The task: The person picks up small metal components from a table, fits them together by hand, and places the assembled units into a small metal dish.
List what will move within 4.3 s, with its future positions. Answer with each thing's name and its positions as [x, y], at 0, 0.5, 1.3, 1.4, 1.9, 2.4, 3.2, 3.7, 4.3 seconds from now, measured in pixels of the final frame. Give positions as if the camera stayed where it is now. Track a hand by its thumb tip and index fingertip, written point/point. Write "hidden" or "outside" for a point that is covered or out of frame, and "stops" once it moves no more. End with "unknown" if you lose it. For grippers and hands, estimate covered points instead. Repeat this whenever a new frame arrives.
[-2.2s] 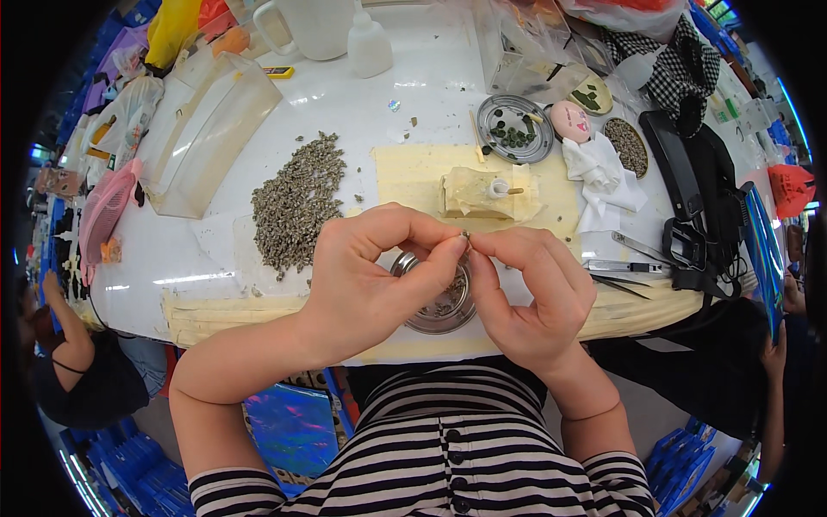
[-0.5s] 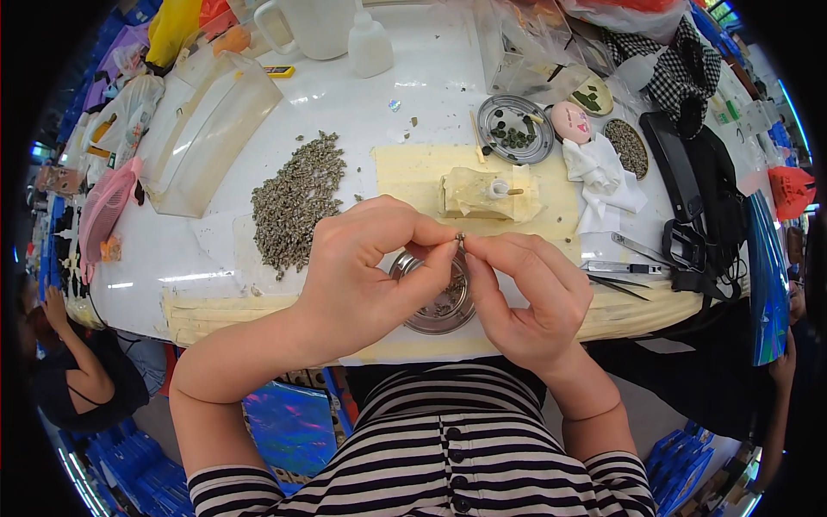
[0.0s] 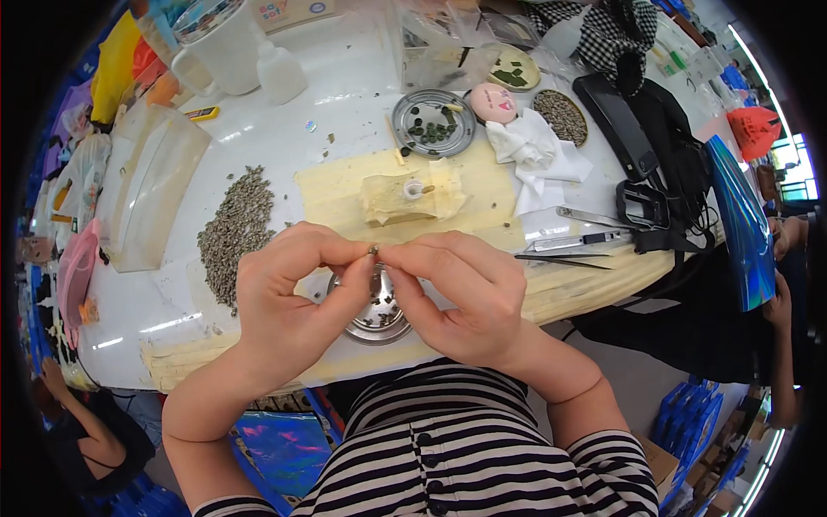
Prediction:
small metal component: [373, 251] [359, 251] [355, 251] [355, 250] [353, 248] [355, 248] [380, 251] [381, 247] [355, 246]
left hand: [360, 267]/[362, 259] [345, 265]/[348, 262] [342, 263]/[343, 260] [343, 265]/[343, 260] [339, 257]/[342, 257] [339, 260]/[343, 258] [369, 270]/[369, 261] [371, 261]/[374, 256] [346, 257]/[347, 251]
right hand: [398, 267]/[393, 250] [389, 274]/[388, 257] [385, 272]/[385, 257] [385, 271]/[385, 257] [385, 268]/[386, 256] [387, 270]/[387, 255] [401, 264]/[396, 250] [405, 263]/[397, 247] [421, 255]/[417, 237]

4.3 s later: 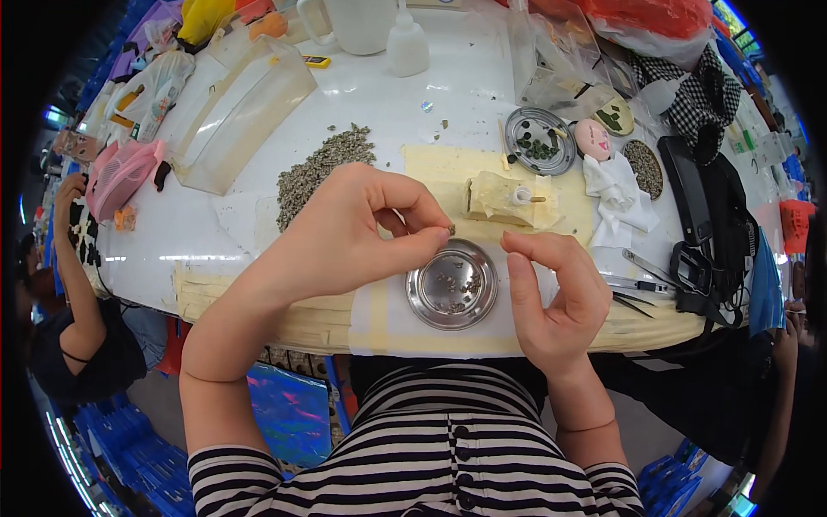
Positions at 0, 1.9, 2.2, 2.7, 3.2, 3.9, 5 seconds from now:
small metal component: hidden [489, 242] [488, 246] [485, 249] [477, 238] [488, 273] [479, 242]
left hand: [440, 238]/[440, 232] [477, 230]/[481, 242] [466, 263]/[475, 239] [462, 256]/[473, 235] [457, 249]/[464, 228] [463, 281]/[485, 260] [458, 251]/[469, 239]
right hand: [509, 256]/[513, 238] [497, 250]/[507, 240] [494, 254]/[503, 242] [497, 260]/[483, 241] [491, 261]/[488, 234] [486, 283]/[476, 264] [489, 263]/[489, 233]

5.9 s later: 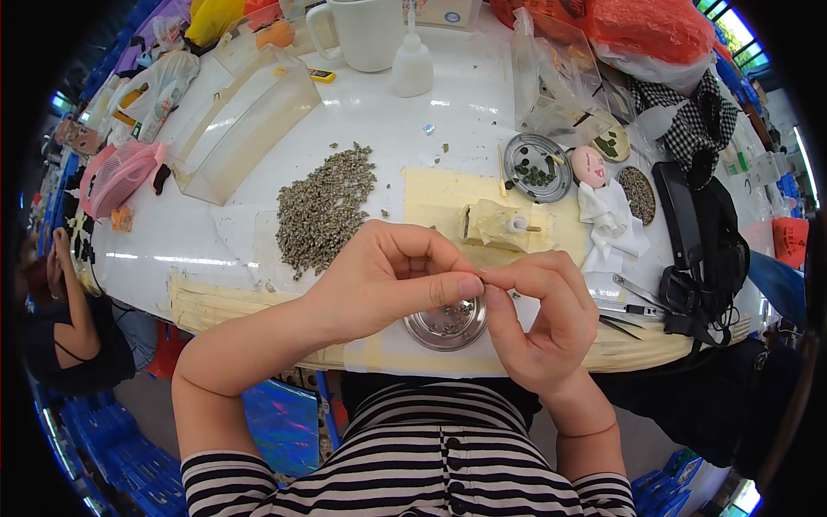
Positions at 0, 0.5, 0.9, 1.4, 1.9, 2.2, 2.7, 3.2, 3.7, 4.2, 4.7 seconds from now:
left hand: [467, 286]/[475, 282] [465, 281]/[474, 277] [454, 287]/[462, 272] [450, 283]/[455, 266] [452, 277]/[459, 267] [455, 277]/[458, 268] [461, 285]/[464, 276] unknown
right hand: [486, 285]/[491, 267] [485, 283]/[486, 264] [482, 281]/[487, 265] [488, 280]/[490, 261] [544, 235]/[555, 216] [548, 242]/[562, 230] [543, 280]/[538, 259] [547, 259]/[550, 248] [539, 251]/[550, 228] outside outside

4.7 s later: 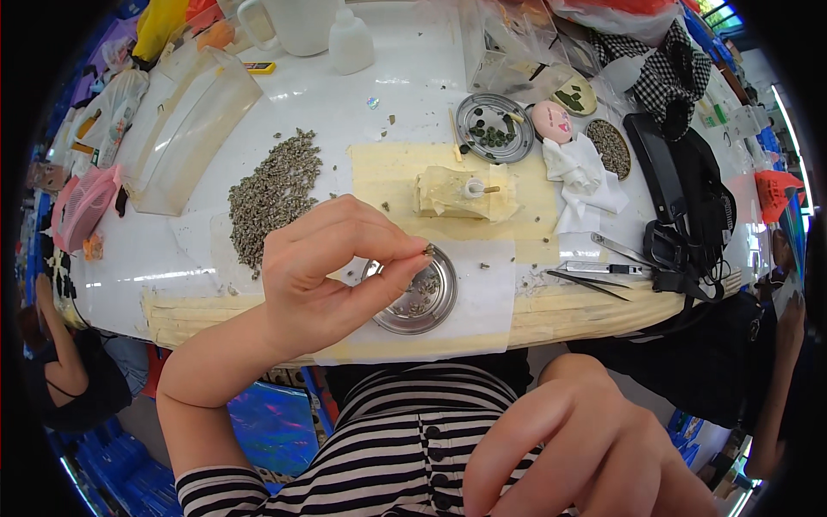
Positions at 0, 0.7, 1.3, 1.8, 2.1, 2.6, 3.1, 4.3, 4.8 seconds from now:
small metal component: hidden hidden hidden hidden hidden [335, 159] [431, 267] [429, 257] [426, 258]
left hand: [406, 263]/[408, 251] [410, 270]/[417, 255] [410, 263]/[416, 248] [380, 283]/[385, 270] [291, 168]/[288, 158] [324, 172]/[321, 163] [410, 279]/[417, 257] [408, 264]/[417, 242] [409, 276]/[413, 257]
right hand: outside [438, 276]/[423, 259] [450, 268]/[441, 247] [472, 261]/[463, 253] [475, 265]/[463, 258] [468, 270]/[457, 262] [438, 274]/[419, 254] [441, 258]/[442, 244] [442, 267]/[438, 245]

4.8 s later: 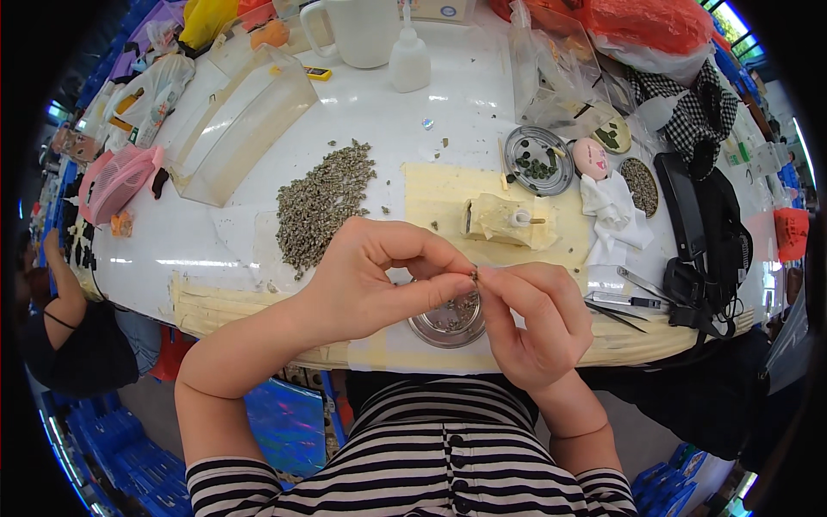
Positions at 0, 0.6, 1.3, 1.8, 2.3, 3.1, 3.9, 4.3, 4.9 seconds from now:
small metal component: [474, 275] [481, 289] [482, 281] [484, 286] [489, 295] hidden hidden hidden hidden
small metal component: hidden hidden hidden hidden hidden hidden [446, 273] [471, 263] [472, 271]
left hand: [456, 291]/[462, 274] [459, 293]/[478, 274] [461, 294]/[478, 273] [464, 292]/[484, 270] [456, 280]/[476, 256] [326, 245]/[324, 233] [431, 268]/[440, 252] [430, 257]/[451, 250] [447, 295]/[455, 266]
right hand: [486, 286]/[489, 265] [485, 292]/[478, 284] [487, 286]/[473, 282] [482, 292]/[486, 289] [480, 301]/[487, 295] [477, 305]/[478, 294] [462, 279]/[458, 260] [476, 273]/[475, 253] [476, 282]/[481, 267]

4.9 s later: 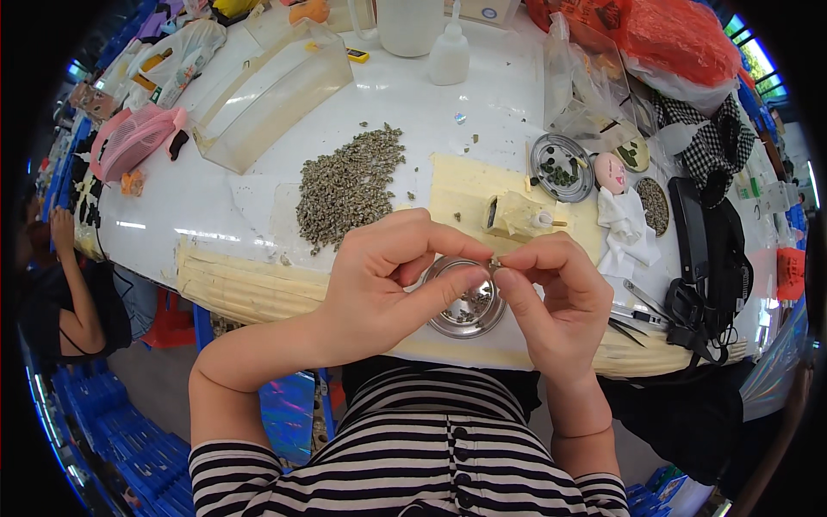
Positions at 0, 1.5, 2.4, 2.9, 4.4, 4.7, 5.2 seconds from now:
small metal component: [494, 264] [487, 271] [488, 275] [491, 278] [485, 269] [480, 257] [478, 246]
left hand: [466, 284]/[477, 257] [466, 275]/[473, 262] [464, 281]/[473, 266] [466, 282]/[478, 267] [462, 276]/[473, 257] [462, 271]/[465, 249] [462, 253]/[472, 241]
right hand: [495, 275]/[503, 260] [498, 279]/[487, 266] [494, 280]/[486, 265] [499, 283]/[487, 271] [517, 274]/[492, 267] [517, 276]/[500, 261] [505, 281]/[497, 252]

